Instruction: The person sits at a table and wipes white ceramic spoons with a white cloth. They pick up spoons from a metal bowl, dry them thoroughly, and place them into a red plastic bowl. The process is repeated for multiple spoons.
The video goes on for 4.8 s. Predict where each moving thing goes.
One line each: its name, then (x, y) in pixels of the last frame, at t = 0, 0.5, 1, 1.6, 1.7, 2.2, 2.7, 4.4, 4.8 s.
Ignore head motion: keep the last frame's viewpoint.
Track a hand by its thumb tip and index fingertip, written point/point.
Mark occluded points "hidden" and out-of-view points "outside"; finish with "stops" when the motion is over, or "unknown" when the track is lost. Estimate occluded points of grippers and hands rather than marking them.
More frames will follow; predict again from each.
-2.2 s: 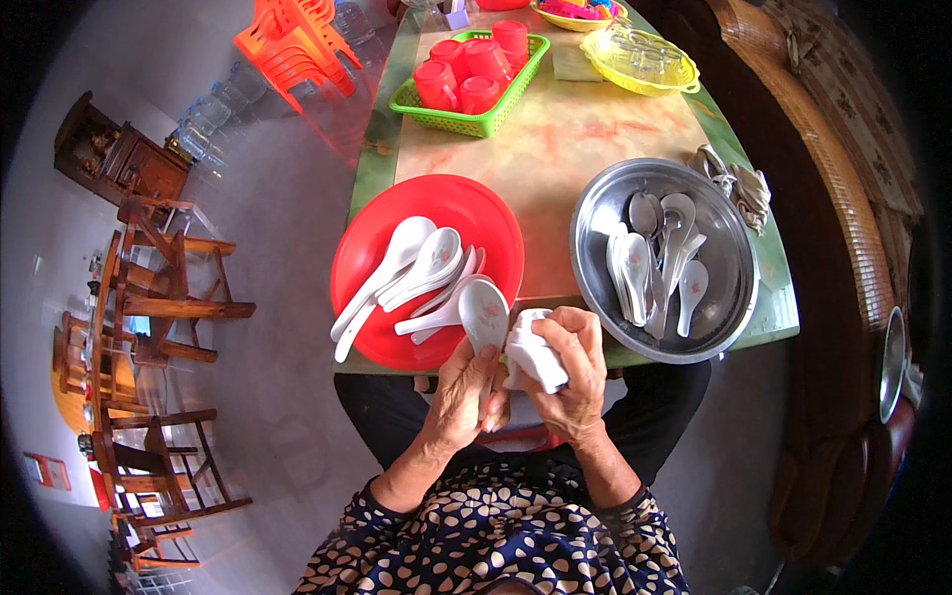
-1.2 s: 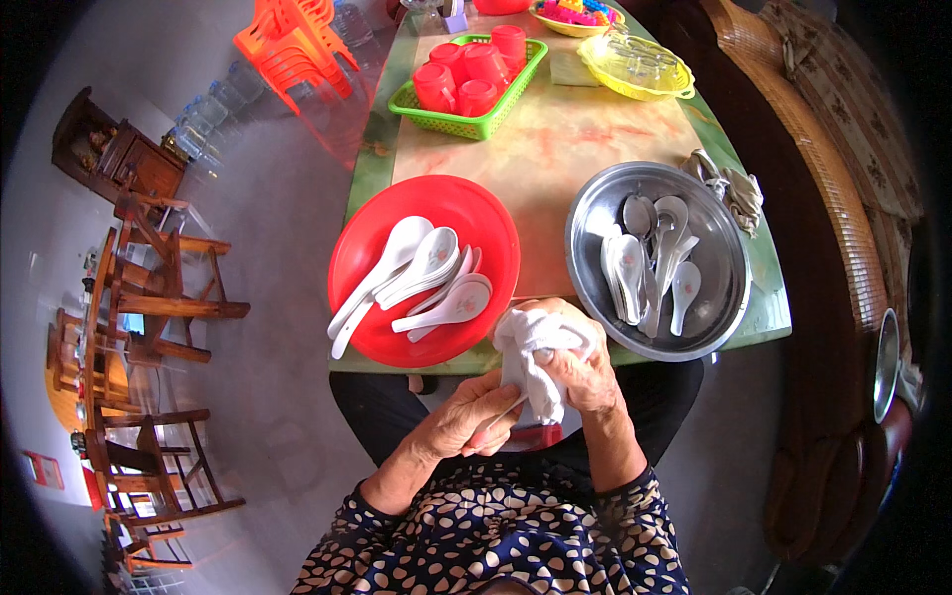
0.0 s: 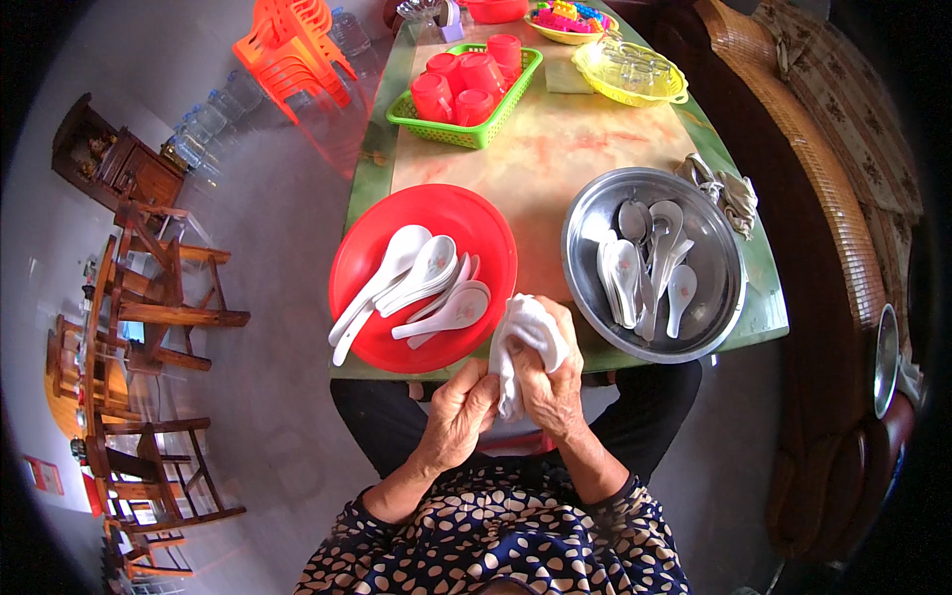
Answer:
white ceramic spoon: (503, 364) (500, 351) (497, 338) (527, 311) (513, 324) (490, 336) (468, 335) (453, 324) (470, 321)
white cloth: (525, 339) (549, 329) (536, 338) (558, 350) (553, 353) (524, 371) (523, 399) (487, 397) (480, 363)
left hand: (489, 376)/(499, 389) (506, 406)/(505, 410) (491, 377)/(503, 379) (488, 374)/(478, 353) (467, 354)/(461, 330) (485, 320)/(492, 319) (440, 295)/(458, 293) (457, 313)/(450, 278) (436, 315)/(480, 295)
right hand: (512, 343)/(522, 305) (533, 311)/(529, 295) (532, 323)/(513, 304) (530, 343)/(526, 319) (532, 347)/(516, 327) (496, 378)/(483, 348) (495, 405)/(488, 386) (496, 408)/(500, 378) (471, 390)/(491, 326)

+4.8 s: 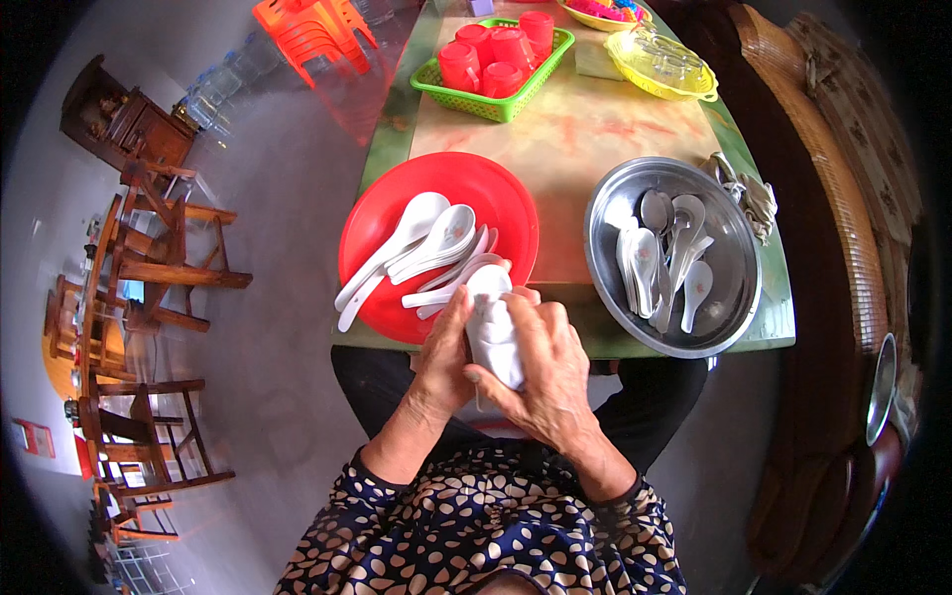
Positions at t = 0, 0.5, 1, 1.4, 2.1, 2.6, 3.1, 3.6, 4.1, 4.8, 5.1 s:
white ceramic spoon: (488, 295) (498, 316) (498, 325) (504, 336) (505, 334) (530, 350) (523, 349) (503, 380) (530, 347) (521, 340) (522, 325)
white cloth: (495, 339) (491, 341) (505, 325) (516, 330) (533, 378) (561, 338) (607, 337) (540, 379) (549, 363) (557, 330) (534, 363)
left hand: (454, 285)/(500, 269) (459, 290)/(519, 282) (467, 300)/(519, 291) (474, 316)/(527, 307) (508, 332)/(515, 312) (528, 370)/(535, 359) (496, 358)/(496, 344) (499, 381)/(503, 355) (523, 356)/(513, 355) (522, 350)/(524, 349) (515, 342)/(514, 343)
right hand: (483, 367)/(510, 301) (500, 363)/(489, 329) (499, 342)/(501, 314) (502, 341)/(510, 315) (539, 384)/(537, 356) (553, 357)/(562, 323) (598, 351)/(609, 315) (544, 362)/(537, 354) (586, 331)/(549, 305) (548, 322)/(555, 293) (529, 345)/(534, 332)

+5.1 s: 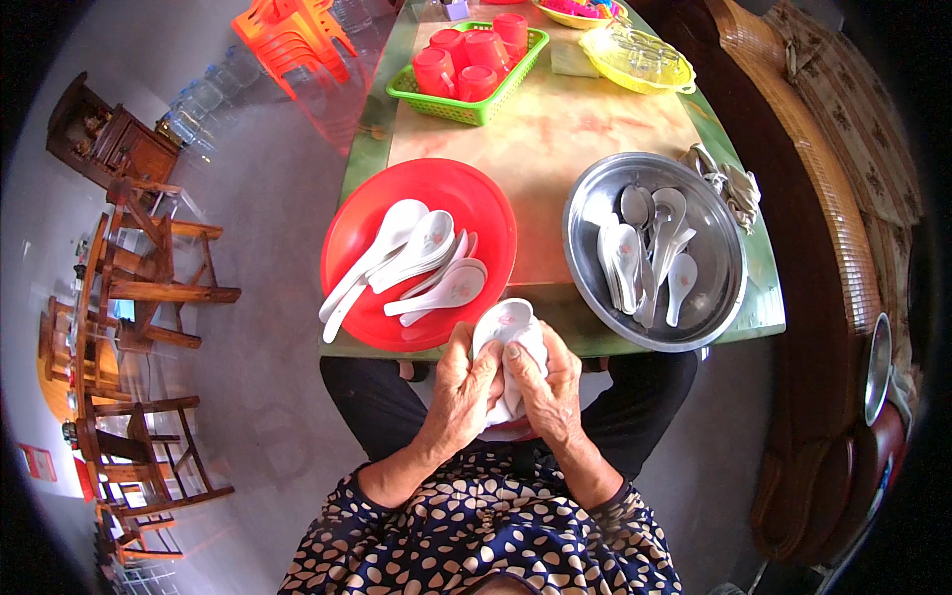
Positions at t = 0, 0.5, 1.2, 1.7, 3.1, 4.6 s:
white ceramic spoon: (503, 327) (495, 331) (481, 340) (479, 342) (489, 352) (495, 348)
white cloth: (518, 364) (530, 338) (509, 336) (535, 349) (518, 389) (514, 326)
left hand: (496, 345)/(496, 346) (495, 346)/(494, 347) (479, 324)/(474, 316) (459, 314)/(455, 314) (483, 329)/(478, 310) (496, 368)/(503, 344)
right hand: (511, 347)/(516, 333) (513, 336)/(518, 317) (495, 345)/(509, 328) (518, 364)/(531, 326) (497, 390)/(495, 373) (517, 342)/(526, 311)

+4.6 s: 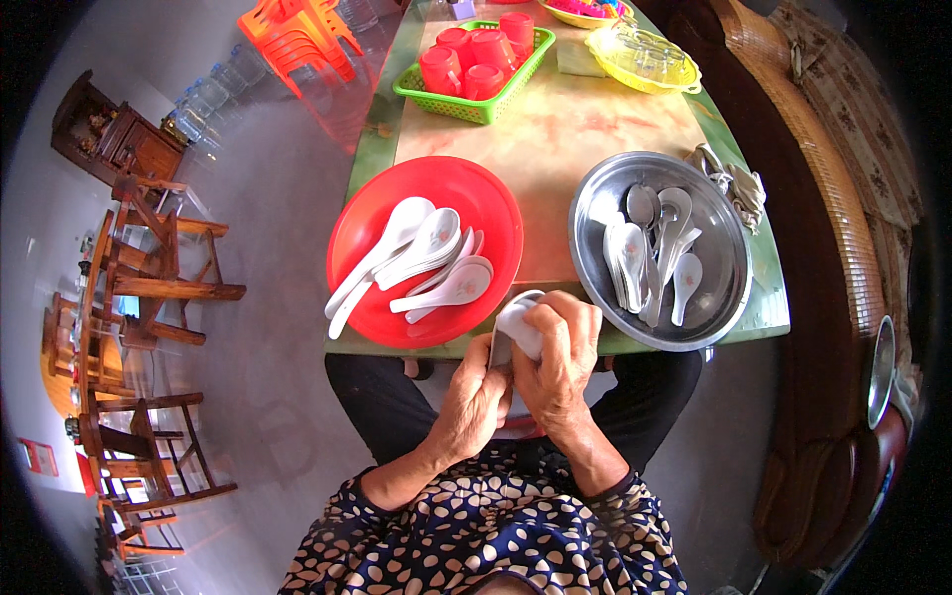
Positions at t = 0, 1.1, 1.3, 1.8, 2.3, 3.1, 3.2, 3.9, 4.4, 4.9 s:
white ceramic spoon: (501, 345) (496, 345) (507, 345) (508, 379) (435, 278) (457, 279) (459, 284) (447, 285) stops
white cloth: (521, 323) (523, 331) (546, 313) (541, 329) (516, 348) (522, 289) (527, 286) (559, 283) stops
white ceramic spoon: (686, 281) (686, 281) (686, 281) (686, 281) (686, 281) (686, 281) (686, 281) (686, 281) (694, 276) (713, 268)
left hand: (502, 365)/(509, 342) (489, 370)/(488, 332) (491, 372)/(489, 336) (496, 395)/(479, 365) (421, 294)/(414, 281) (445, 301)/(433, 291) (441, 304)/(431, 291) (593, 333)/(600, 309) (636, 357)/(643, 337) (636, 357)/(644, 334)
right hand: (523, 339)/(533, 308) (523, 352)/(532, 317) (531, 331)/(539, 298) (541, 329)/(542, 318) (519, 353)/(529, 329) (518, 332)/(518, 304) (519, 339)/(516, 317) (668, 321)/(698, 302) (701, 315)/(710, 299) (724, 324)/(735, 309)

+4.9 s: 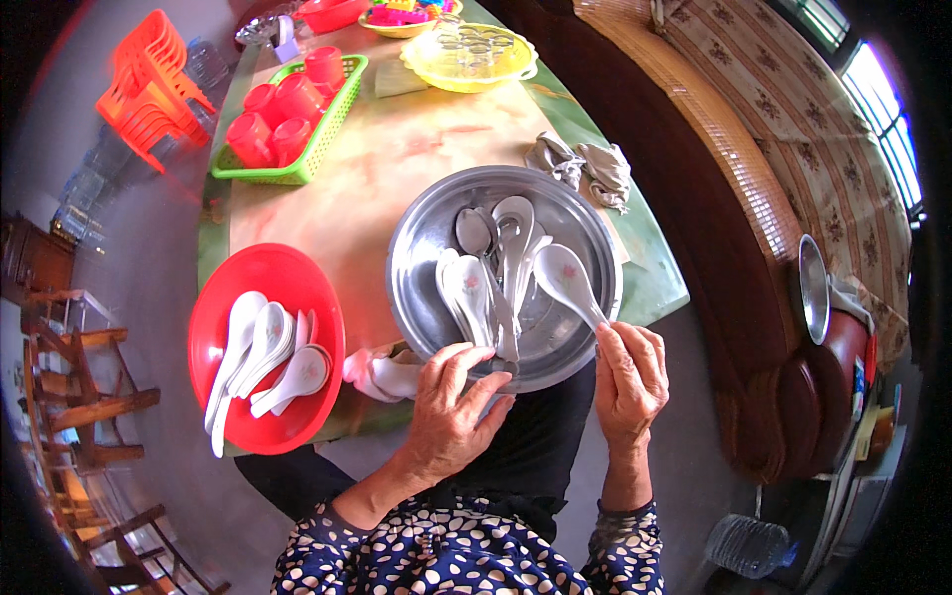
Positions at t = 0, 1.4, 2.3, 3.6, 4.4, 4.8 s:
white cloth: (382, 373) (382, 373) (384, 392) (366, 417) (364, 422) (353, 380)
white ceramic spoon: (570, 286) (493, 305) (326, 370) (362, 372) (363, 379) (353, 400)
left hand: (505, 400)/(505, 378) (509, 343)/(534, 345) (331, 401)/(346, 384) (367, 436)/(362, 388) stops
right hand: (598, 342)/(604, 327) (525, 375)/(521, 366) (398, 397)/(386, 374) (372, 425)/(355, 397) (377, 430)/(355, 403) (358, 387)/(348, 358)

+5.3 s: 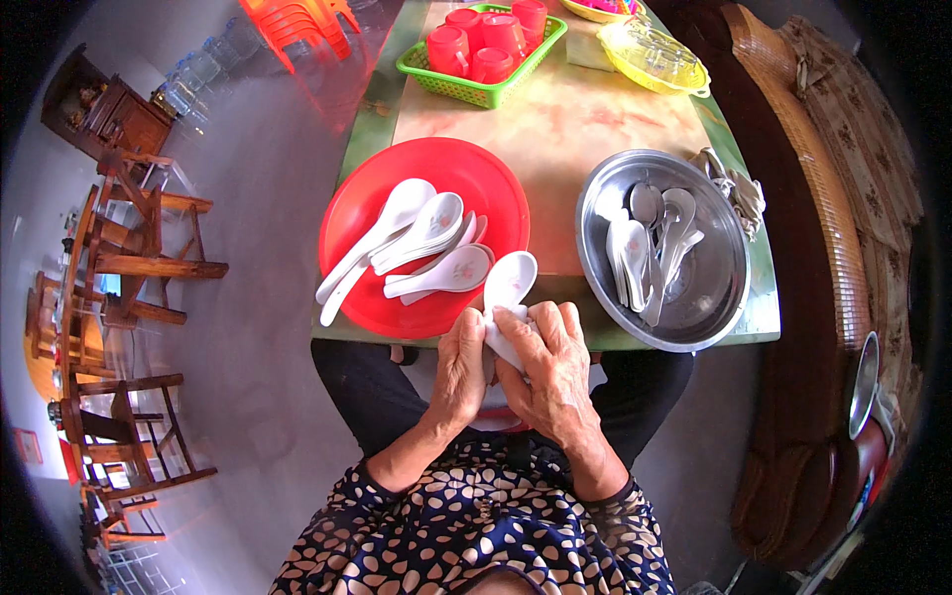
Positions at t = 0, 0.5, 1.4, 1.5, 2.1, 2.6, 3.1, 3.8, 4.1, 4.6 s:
white cloth: (504, 336) (513, 360) (400, 357) (384, 362) (217, 366) (192, 432) (189, 411) (212, 399) (265, 430) (287, 397)
white ceramic spoon: (507, 290) (514, 301) (401, 296) (384, 299) (226, 354) (192, 400) (199, 381) (220, 367) (262, 351) (324, 351)
left hand: (466, 311)/(500, 314) (480, 309)/(509, 300) (369, 324)/(415, 302) (355, 330)/(394, 303) (224, 382)/(238, 351) (194, 421)/(196, 393) (206, 412)/(208, 383) (221, 409)/(233, 371) (242, 370)/(272, 336) (334, 364)/(365, 357)
right hand: (511, 358)/(503, 312) (516, 379)/(507, 336) (429, 361)/(401, 333) (416, 365)/(386, 339) (233, 363)/(220, 343) (210, 426)/(194, 414) (215, 410)/(193, 393) (243, 396)/(218, 374) (307, 432)/(272, 406) (323, 405)/(292, 369)

